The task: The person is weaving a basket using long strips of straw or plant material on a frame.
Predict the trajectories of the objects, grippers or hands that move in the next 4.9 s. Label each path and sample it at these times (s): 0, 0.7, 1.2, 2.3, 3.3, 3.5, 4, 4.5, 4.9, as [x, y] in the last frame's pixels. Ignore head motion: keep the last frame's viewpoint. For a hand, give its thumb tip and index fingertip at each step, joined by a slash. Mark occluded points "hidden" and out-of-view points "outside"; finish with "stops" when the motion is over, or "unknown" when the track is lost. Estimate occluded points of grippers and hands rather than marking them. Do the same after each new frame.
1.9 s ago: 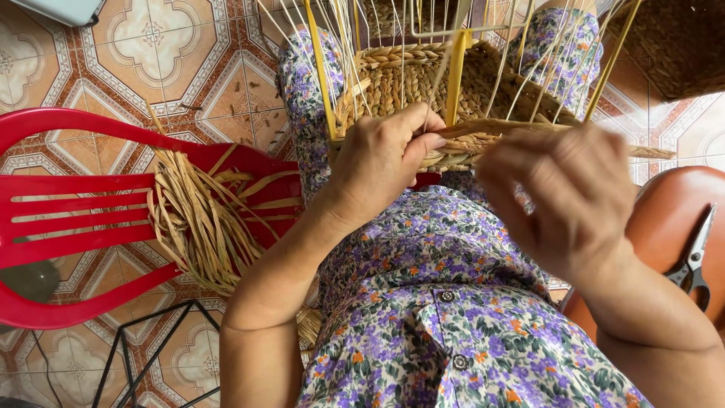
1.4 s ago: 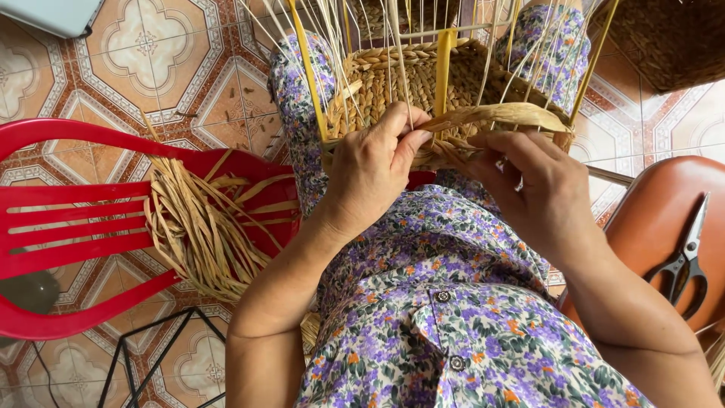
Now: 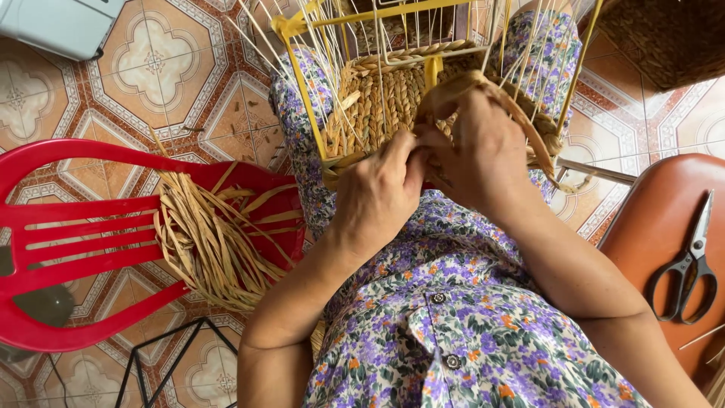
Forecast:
left hand: [416, 153]/[413, 149] [401, 122]/[400, 110] [421, 106]/[412, 104] [417, 185]/[424, 142] [425, 156]/[439, 143] [422, 153]/[450, 139] [445, 152]/[441, 145] [454, 137]/[449, 136] [455, 135]/[467, 121]
right hand: [427, 129]/[447, 109] [474, 124]/[461, 111] [472, 127]/[459, 114] [575, 169]/[556, 149] [516, 222]/[503, 193] [510, 230]/[501, 215] [487, 139]/[477, 136] [501, 176]/[502, 151] [524, 163]/[548, 143]

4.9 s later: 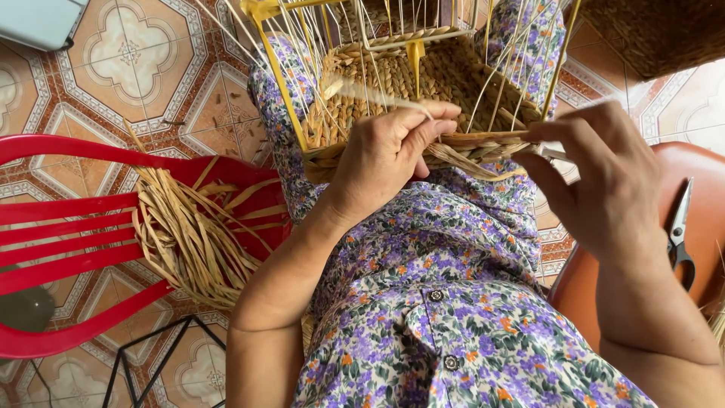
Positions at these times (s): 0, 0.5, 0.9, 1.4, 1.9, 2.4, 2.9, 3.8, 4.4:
left hand: [443, 129]/[454, 114] [468, 154]/[470, 141] [453, 139]/[446, 129] [459, 131]/[456, 124] [473, 133]/[477, 133] [459, 126]/[448, 112] [476, 141]/[465, 130] [473, 122]/[465, 116] [476, 127]/[473, 128]
right hand: [513, 157]/[537, 136] [526, 150]/[536, 136] [488, 128]/[491, 90] [560, 170]/[540, 169] [537, 155]/[550, 142] [534, 214]/[533, 194] [540, 124]/[528, 103] [530, 139]/[527, 135] [527, 139]/[540, 126]

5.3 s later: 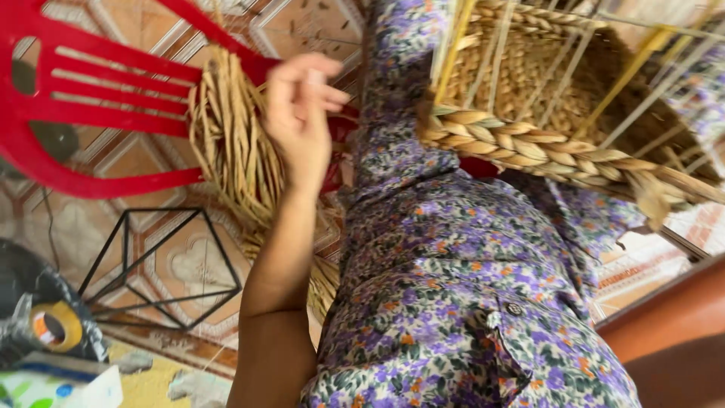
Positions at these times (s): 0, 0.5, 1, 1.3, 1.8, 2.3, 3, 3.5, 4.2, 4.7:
woven basket on yellow frame: [566, 91] [566, 91] [566, 91] [566, 91] [566, 91] [566, 76] [573, 72] stops
long dried straw strip: hidden [237, 132] [160, 49] [478, 216] [724, 234] outside outside outside [710, 207] outside
left hand: [311, 73]/[318, 63] [249, 143]/[249, 138] [164, 88]/[173, 82] [400, 223]/[400, 215] [503, 242]/[515, 227] [648, 168]/[660, 143] [626, 182]/[638, 178] [669, 161]/[673, 142] [662, 180]/[696, 157] [670, 175]/[677, 161]

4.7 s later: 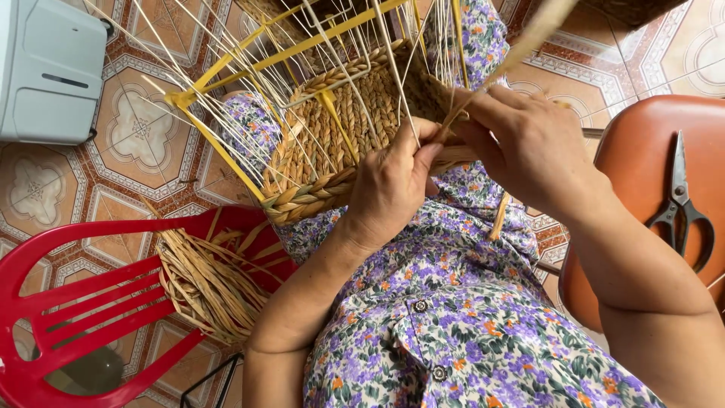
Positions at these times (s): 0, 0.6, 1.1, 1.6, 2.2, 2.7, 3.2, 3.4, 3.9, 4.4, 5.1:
long dried straw strip: [498, 70] [537, 115] [516, 196] [517, 194] [522, 120] [468, 24] [494, 11] [537, 11] [501, 67] [536, 113] [596, 80]
left hand: [440, 144]/[433, 134] [443, 129]/[440, 127] [469, 136]/[472, 124] [434, 118]/[435, 106] [473, 144]/[462, 131] [453, 140]/[438, 140] [455, 116]/[452, 115] [442, 112]/[450, 109] [397, 108]/[413, 100] [390, 137]/[403, 121] [405, 106]/[416, 96]
right hand: [462, 125]/[449, 93] [530, 144]/[508, 141] [506, 128]/[498, 108] [536, 125]/[538, 107] [536, 150]/[526, 130] [433, 100]/[451, 65] [488, 96]/[481, 57] [499, 88]/[484, 67] [491, 96]/[488, 102] [559, 69]/[551, 82] [652, 53]/[648, 53]

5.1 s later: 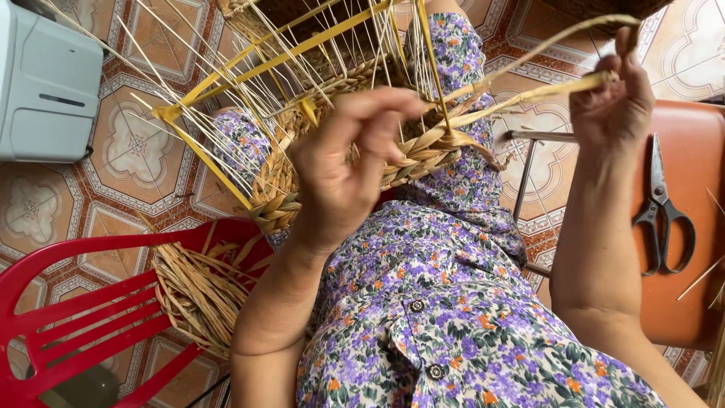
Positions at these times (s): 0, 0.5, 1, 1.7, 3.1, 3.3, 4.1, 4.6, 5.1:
woven basket on yellow frame: [334, 116] [326, 124] [316, 120] [313, 121] [325, 115] [327, 118] [320, 115] [327, 117] [328, 116]
long dried straw strip: [578, 84] [623, 111] [609, 111] [621, 130] [593, 128] [568, 136] [580, 137] [565, 155] [491, 219]
left hand: [393, 114]/[404, 104] [464, 121]/[468, 90] [451, 109]/[469, 82] [457, 104]/[467, 87] [433, 104]/[429, 101] [426, 89]/[421, 88] [403, 146]/[398, 132] [364, 226]/[375, 229] [379, 241]/[397, 240]
right hand: [630, 57]/[625, 58] [711, 67]/[704, 61] [518, 98]/[493, 85] [527, 90]/[537, 85] [446, 99]/[446, 91] [449, 113]/[448, 81] [460, 129]/[460, 110] [468, 131]/[468, 111] [430, 131]/[425, 109]

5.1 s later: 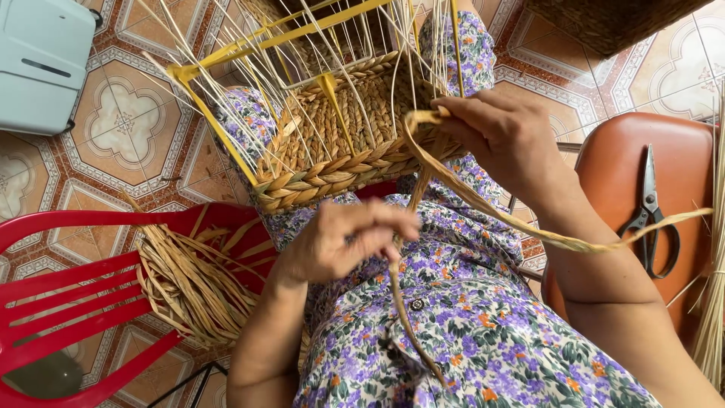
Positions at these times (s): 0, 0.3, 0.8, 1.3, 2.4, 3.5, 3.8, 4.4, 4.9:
long dried straw strip: [498, 215] [514, 220] [531, 179] [471, 117] hidden hidden hidden hidden hidden
left hand: [391, 228]/[407, 229] [421, 126]/[436, 111] [445, 123]/[438, 126] [424, 156]/[387, 110] [437, 155]/[429, 114] [431, 133]/[411, 136] [434, 142]/[416, 144] [429, 197]/[407, 178] [368, 136]/[392, 134]
right hand: [444, 127]/[441, 104] [448, 125]/[449, 105] [462, 115]/[457, 105] [450, 129]/[443, 110] [486, 92]/[474, 82] [464, 136]/[458, 125] [449, 133]/[455, 101] [493, 112]/[486, 105] [429, 139]/[429, 124]

